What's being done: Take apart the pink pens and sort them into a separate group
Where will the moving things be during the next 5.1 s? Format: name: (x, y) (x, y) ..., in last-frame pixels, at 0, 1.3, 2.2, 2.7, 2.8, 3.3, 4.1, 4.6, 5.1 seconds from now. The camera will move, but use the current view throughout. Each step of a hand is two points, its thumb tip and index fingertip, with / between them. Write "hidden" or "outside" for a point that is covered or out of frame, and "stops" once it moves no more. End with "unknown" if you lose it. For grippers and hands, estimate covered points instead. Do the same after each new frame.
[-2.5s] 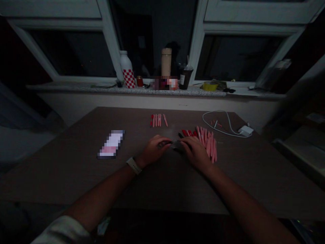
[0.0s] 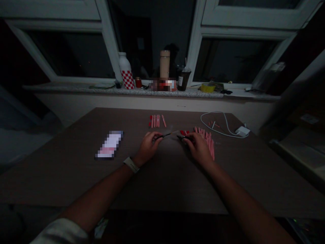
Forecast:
black pen barrel: (187, 138) (185, 143) (186, 145) (186, 146) (186, 145) (187, 143) (188, 144) (187, 140) (191, 136)
thin pen ink refill: (162, 136) (164, 142) (164, 142) (164, 142) (164, 142) (164, 142) (164, 143) (167, 146) (167, 145)
black pen grip section: (181, 138) (173, 143) (173, 144) (173, 144) (173, 144) (172, 143) (172, 144) (175, 143) (176, 142)
left hand: (161, 138)/(162, 136) (165, 144)/(167, 141) (166, 144)/(168, 142) (166, 144)/(167, 142) (166, 145)/(167, 142) (166, 144)/(167, 141) (166, 145)/(167, 142) (168, 148)/(173, 144) (167, 147)/(171, 145)
right hand: (186, 140)/(185, 137) (182, 145)/(179, 143) (181, 146)/(178, 143) (180, 146)/(178, 144) (180, 147)/(178, 144) (181, 143)/(179, 142) (180, 145)/(179, 142) (181, 142)/(182, 140) (188, 135)/(187, 137)

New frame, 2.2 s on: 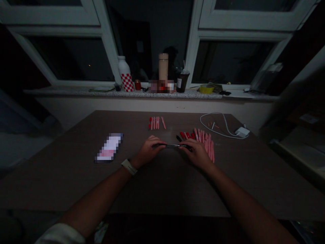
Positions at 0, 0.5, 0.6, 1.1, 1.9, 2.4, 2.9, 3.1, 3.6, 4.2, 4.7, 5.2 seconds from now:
black pen barrel: (185, 146) (185, 148) (186, 147) (187, 145) (187, 146) (186, 142) (190, 138) (189, 138) (186, 140) (185, 142) (185, 146) (184, 147)
thin pen ink refill: (164, 144) (163, 144) (163, 144) (163, 144) (164, 145) (166, 148) (167, 147) (167, 147) (168, 150) (165, 146) stops
left hand: (166, 146)/(167, 144) (165, 146)/(166, 144) (165, 147)/(166, 144) (165, 146)/(167, 143) (165, 147)/(166, 144) (167, 150)/(172, 146) (167, 149)/(171, 147) (167, 150)/(171, 147) (169, 154)/(173, 150) (167, 148)/(168, 144) (166, 148)/(167, 145) (167, 149)/(170, 146)
right hand: (180, 148)/(178, 145) (180, 148)/(177, 146) (179, 149)/(177, 146) (180, 145)/(178, 144) (180, 147)/(179, 144) (180, 144)/(182, 141) (187, 137)/(187, 139) (185, 138)/(186, 138) (182, 142)/(187, 138) (179, 146)/(182, 142) (178, 148)/(179, 146) (177, 147)/(178, 146)

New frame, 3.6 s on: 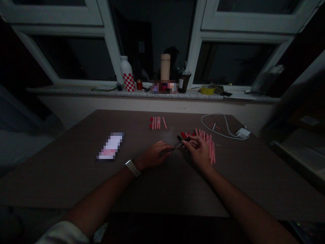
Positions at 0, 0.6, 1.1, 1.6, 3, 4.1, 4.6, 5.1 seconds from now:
black pen barrel: (188, 140) (186, 142) (186, 146) (186, 147) (190, 138) (187, 140) (191, 138) hidden
thin pen ink refill: (169, 150) (167, 145) (165, 145) (166, 147) (169, 149) (171, 147) (160, 138) (146, 154)
black pen grip section: (178, 146) (175, 144) (173, 146) (176, 147) (179, 143) (178, 145) (184, 145) hidden
left hand: (171, 153)/(175, 150) (169, 148)/(170, 144) (168, 147)/(168, 145) (168, 149)/(172, 146) (170, 152)/(173, 150) (171, 150)/(173, 148) (163, 139)/(164, 142) (146, 170)/(149, 163)
right hand: (184, 142)/(189, 138) (181, 146)/(184, 142) (179, 148)/(180, 145) (178, 147)/(179, 146) (188, 139)/(189, 131) (183, 142)/(184, 136) (188, 138)/(189, 135) unknown

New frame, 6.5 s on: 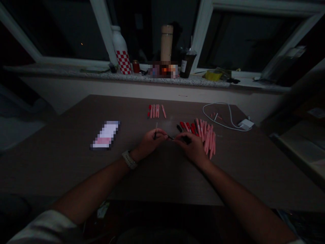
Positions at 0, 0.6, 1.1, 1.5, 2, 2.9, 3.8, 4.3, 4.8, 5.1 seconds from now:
black pen barrel: (186, 140) (185, 138) (188, 137) (188, 137) (186, 138) (183, 139) (185, 132) (182, 139) (182, 135) (186, 135)
thin pen ink refill: (155, 132) (155, 132) (154, 132) (155, 132) (156, 133) (158, 134) (154, 132) (153, 131) (159, 133) (165, 134)
black pen grip section: (171, 138) (171, 136) (170, 136) (171, 136) (172, 137) (171, 136) (173, 134) (169, 138) (172, 133) (176, 132)
left hand: (168, 136)/(166, 136) (168, 136)/(164, 136) (168, 136)/(163, 136) (168, 137)/(164, 137) (169, 138)/(165, 137) (168, 135)/(168, 137) (168, 136)/(164, 136) (166, 138)/(162, 136) (162, 132)/(162, 134) (163, 136)/(165, 136)
right hand: (175, 141)/(176, 139) (178, 136)/(177, 135) (178, 135)/(178, 134) (178, 134)/(179, 134) (176, 136)/(178, 136) (182, 131)/(177, 134) (183, 130)/(179, 131) (175, 138)/(173, 140) (176, 137)/(175, 135) (179, 136)/(177, 132)

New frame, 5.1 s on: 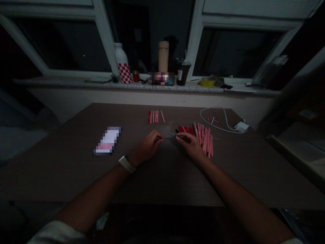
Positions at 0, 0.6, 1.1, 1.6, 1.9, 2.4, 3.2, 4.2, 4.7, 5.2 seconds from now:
black pen barrel: (184, 138) (185, 138) (183, 140) (172, 148) (177, 145) (186, 138) (187, 137) (186, 139) (179, 143) (181, 143)
thin pen ink refill: (164, 138) (163, 135) (152, 130) (155, 132) (154, 133) (157, 138) (157, 138) (154, 137) (152, 133) (158, 133)
black pen grip section: (174, 136) (176, 135) (175, 137) (162, 144) (165, 141) (174, 137) (174, 135) (172, 135) (166, 139) (167, 138)
left hand: (163, 140)/(164, 140) (161, 137)/(163, 137) (155, 130)/(156, 133) (161, 134)/(157, 134) (161, 133)/(161, 134) (166, 139)/(166, 137) (162, 137)/(165, 136) (163, 137)/(164, 136) (163, 136)/(163, 135) (161, 133)/(157, 124)
right hand: (177, 139)/(176, 135) (179, 138)/(177, 134) (178, 138)/(177, 136) (164, 150)/(163, 151) (170, 144)/(168, 147) (180, 134)/(177, 136) (180, 136)/(177, 132) (178, 136)/(175, 133) (171, 143)/(169, 143) (172, 141)/(170, 143)

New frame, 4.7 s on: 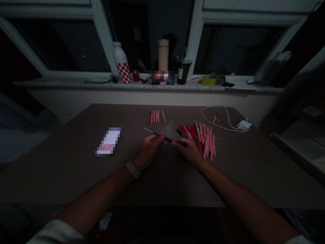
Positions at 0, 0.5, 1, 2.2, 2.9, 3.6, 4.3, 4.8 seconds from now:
black pen barrel: (181, 143) (183, 143) (182, 144) (189, 136) (182, 139) (183, 143) stops
thin pen ink refill: (153, 133) (159, 133) (158, 133) (162, 141) (164, 140) (161, 141) stops
left hand: (164, 136)/(165, 135) (163, 134)/(159, 125) (162, 132)/(156, 123) (168, 142)/(170, 138) (166, 142)/(170, 138) (169, 145)/(169, 137) (166, 141)/(165, 139) (167, 142)/(167, 144)
right hand: (173, 143)/(171, 143) (174, 142)/(171, 143) (173, 142)/(171, 144) (183, 135)/(180, 133) (181, 141)/(176, 135) (176, 143)/(176, 147) stops

